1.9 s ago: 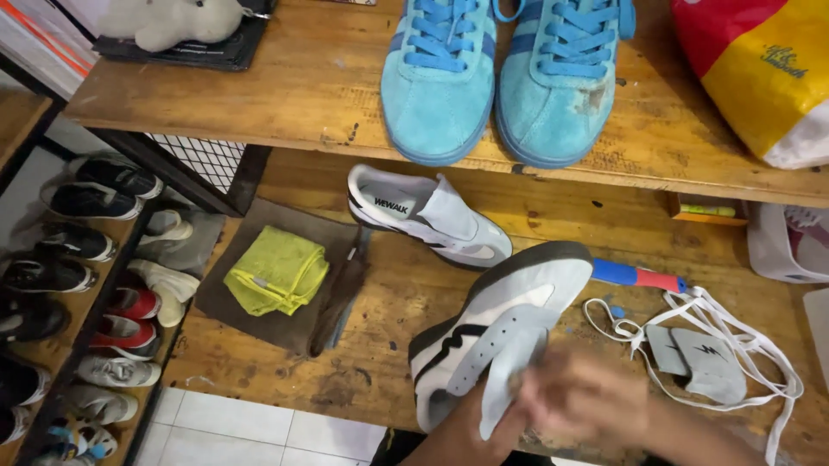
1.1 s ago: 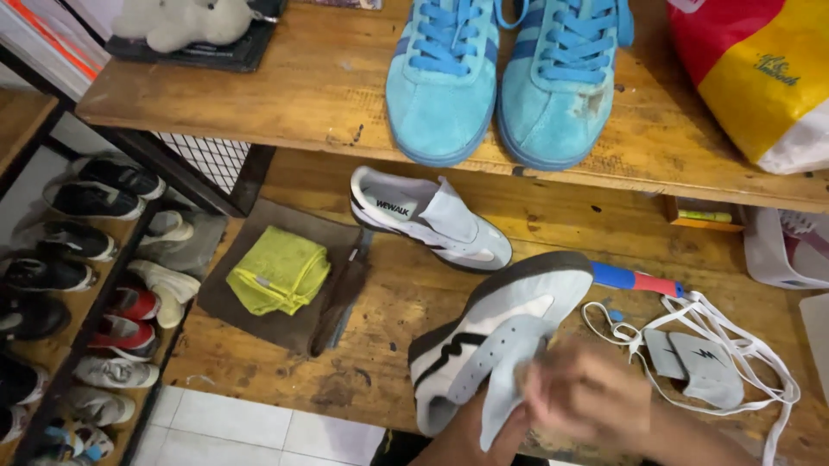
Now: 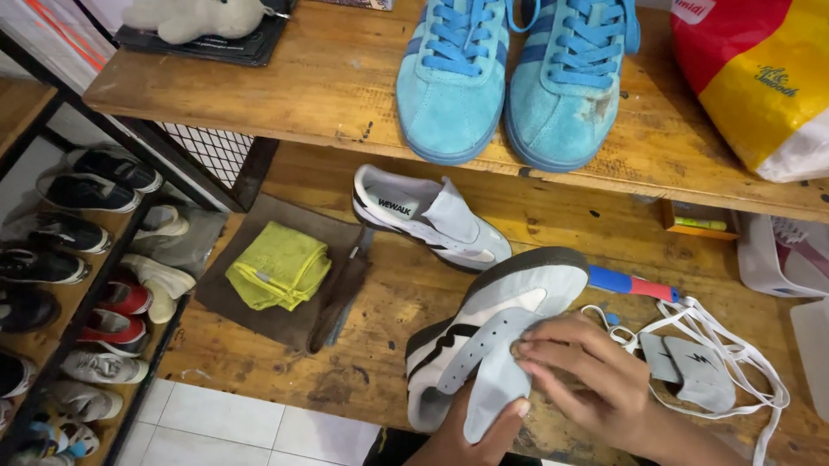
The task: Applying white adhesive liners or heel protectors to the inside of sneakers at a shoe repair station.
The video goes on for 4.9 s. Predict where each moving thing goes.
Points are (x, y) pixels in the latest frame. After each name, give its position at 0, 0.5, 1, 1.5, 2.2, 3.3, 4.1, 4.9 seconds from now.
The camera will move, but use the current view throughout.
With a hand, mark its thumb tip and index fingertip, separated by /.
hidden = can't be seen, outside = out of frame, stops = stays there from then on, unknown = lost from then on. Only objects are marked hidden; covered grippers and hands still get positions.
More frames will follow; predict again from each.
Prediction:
small tan rubber eraser: (517, 349) (518, 376) (523, 360) hidden hidden hidden hidden (541, 398)
left hand: (522, 405)/(500, 358) (528, 402)/(514, 356) (525, 399)/(516, 351) (527, 406)/(543, 389) (535, 408)/(542, 365) (533, 408)/(508, 369) (530, 405)/(519, 359) (533, 407)/(528, 356)
right hand: (520, 367)/(521, 350) (545, 378)/(526, 390) (542, 361)/(529, 378) (548, 435)/(527, 419) (544, 421)/(531, 419) (584, 419)/(586, 404) (570, 453)/(531, 402) (530, 415)/(544, 410)

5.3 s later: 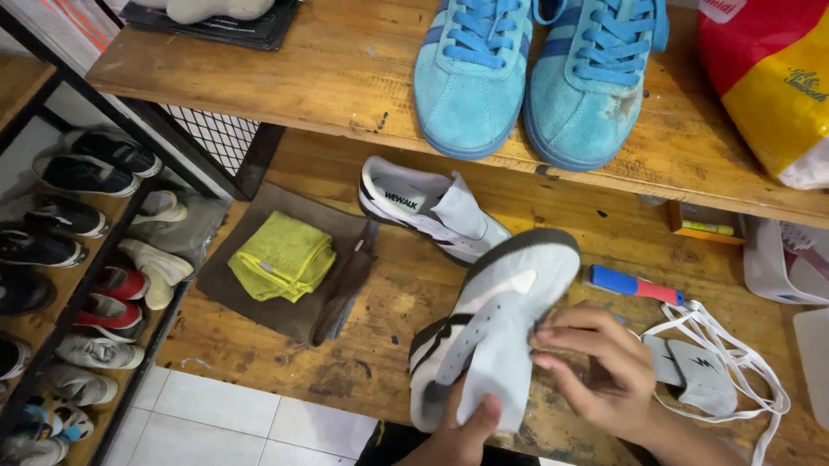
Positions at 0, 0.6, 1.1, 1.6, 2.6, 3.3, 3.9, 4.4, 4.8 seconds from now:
grey and white sneaker: (490, 329) (502, 332) (501, 323) (498, 310) (496, 353) (493, 339) (493, 343) stops
small tan rubber eraser: (534, 383) (521, 364) (522, 355) (519, 337) hidden hidden hidden hidden hidden
left hand: (498, 389)/(482, 356) (480, 370)/(477, 364) (492, 397)/(479, 361) (478, 343)/(470, 380) (522, 305)/(494, 322) (525, 325)/(490, 346) (535, 339)/(516, 341) (534, 328)/(506, 351) (527, 326)/(505, 350)
right hand: (536, 355)/(545, 338) (526, 371)/(530, 362) (526, 359)/(531, 351) (524, 348)/(528, 335) (557, 326)/(567, 304) (521, 408)/(530, 411) (545, 351)/(551, 346) (553, 343)/(543, 334) (530, 344)/(536, 331)

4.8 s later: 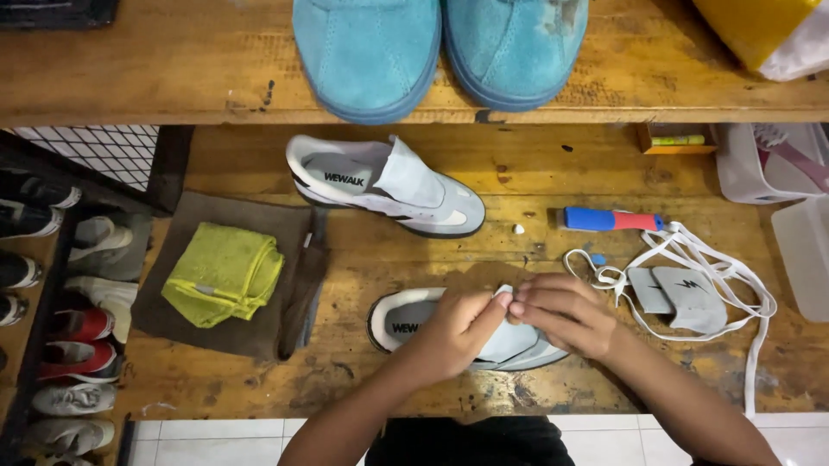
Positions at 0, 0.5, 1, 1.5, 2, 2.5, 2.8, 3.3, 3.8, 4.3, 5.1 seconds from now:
right hand: (511, 320)/(514, 306) (521, 320)/(513, 306) (505, 341)/(503, 338) (497, 360)/(497, 360) (517, 337)/(513, 345) (536, 329)/(519, 337) (512, 338)/(505, 347) (512, 350)/(507, 355) (548, 300)/(532, 311) (546, 315)/(527, 312) (490, 350)/(505, 359)

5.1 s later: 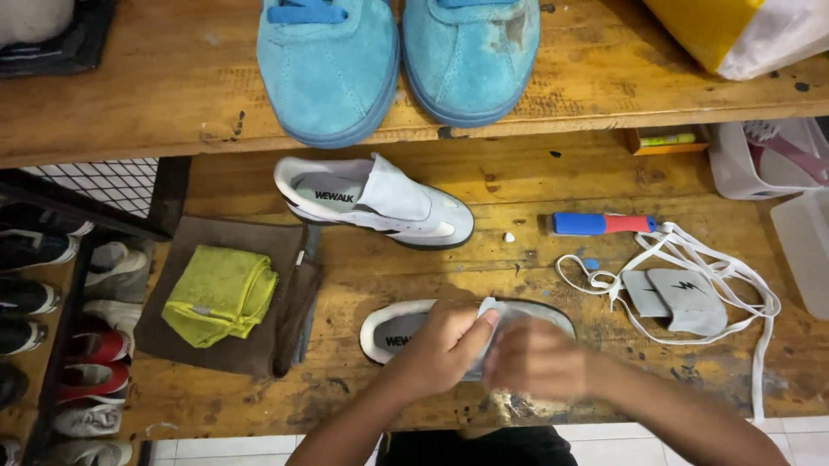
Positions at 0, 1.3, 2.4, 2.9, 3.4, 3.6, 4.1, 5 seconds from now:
left hand: (496, 314)/(470, 349) (497, 313)/(463, 343) (495, 313)/(463, 341) (493, 309)/(469, 339) (499, 316)/(464, 344) (514, 331)/(479, 351) (498, 313)/(470, 346) (496, 312)/(460, 339)
right hand: (480, 361)/(497, 370) (502, 366)/(504, 377) (517, 327)/(512, 345) (516, 326)/(503, 341) (526, 309)/(514, 309) (528, 302)/(517, 306) (510, 338)/(510, 349) (531, 297)/(523, 303)

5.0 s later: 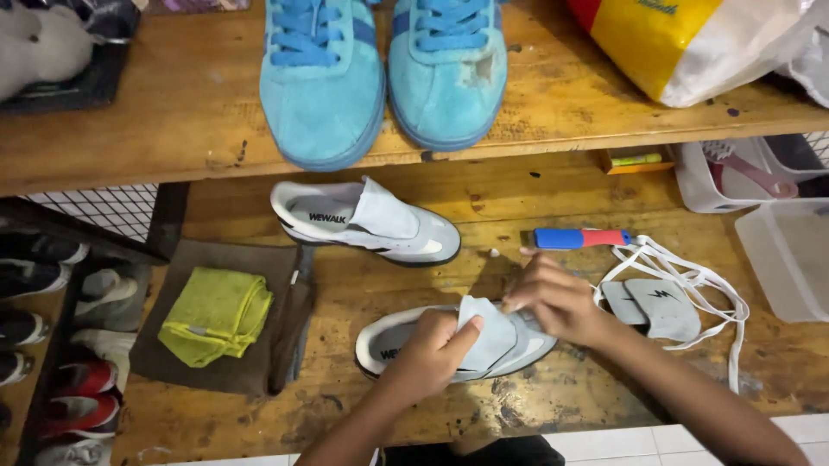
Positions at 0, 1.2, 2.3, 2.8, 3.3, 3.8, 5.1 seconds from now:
left hand: (481, 319)/(448, 347) (477, 337)/(462, 351) (513, 372)/(506, 319) (496, 325)/(478, 349) (491, 320)/(477, 355) (489, 317)/(477, 342) (484, 310)/(476, 342)
right hand: (513, 303)/(505, 309) (516, 350)/(515, 351) (516, 300)/(512, 300) (501, 357)/(502, 354) (509, 323)/(510, 326) (489, 350)/(492, 353) (502, 324)/(502, 336)

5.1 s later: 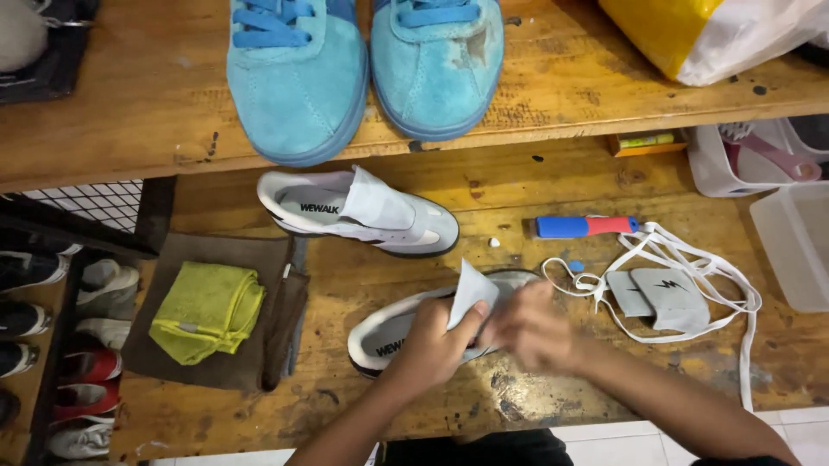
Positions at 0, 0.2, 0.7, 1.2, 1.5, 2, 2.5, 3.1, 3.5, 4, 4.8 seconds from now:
small tan rubber eraser: hidden (501, 322) (504, 307) (497, 315) (492, 320) (484, 328) (486, 323) (488, 316) (505, 291) (481, 324) (498, 283)
left hand: (483, 305)/(475, 338) (485, 306)/(473, 344) (486, 306)/(480, 339) (482, 303)/(480, 333) (483, 304)/(469, 342) (481, 303)/(474, 333) (484, 306)/(477, 335) (481, 302)/(476, 336) (480, 297)/(472, 337) (481, 302)/(474, 335) (477, 287)/(483, 313)
right hand: (502, 321)/(502, 333) (504, 312)/(505, 314) (512, 297)/(505, 312) (486, 336)/(489, 339) (511, 306)/(507, 327) (492, 322)/(496, 325) (521, 284)/(516, 297) (496, 314)/(500, 321) (521, 277)/(513, 295) (507, 298)/(497, 314) (506, 276)/(508, 285)

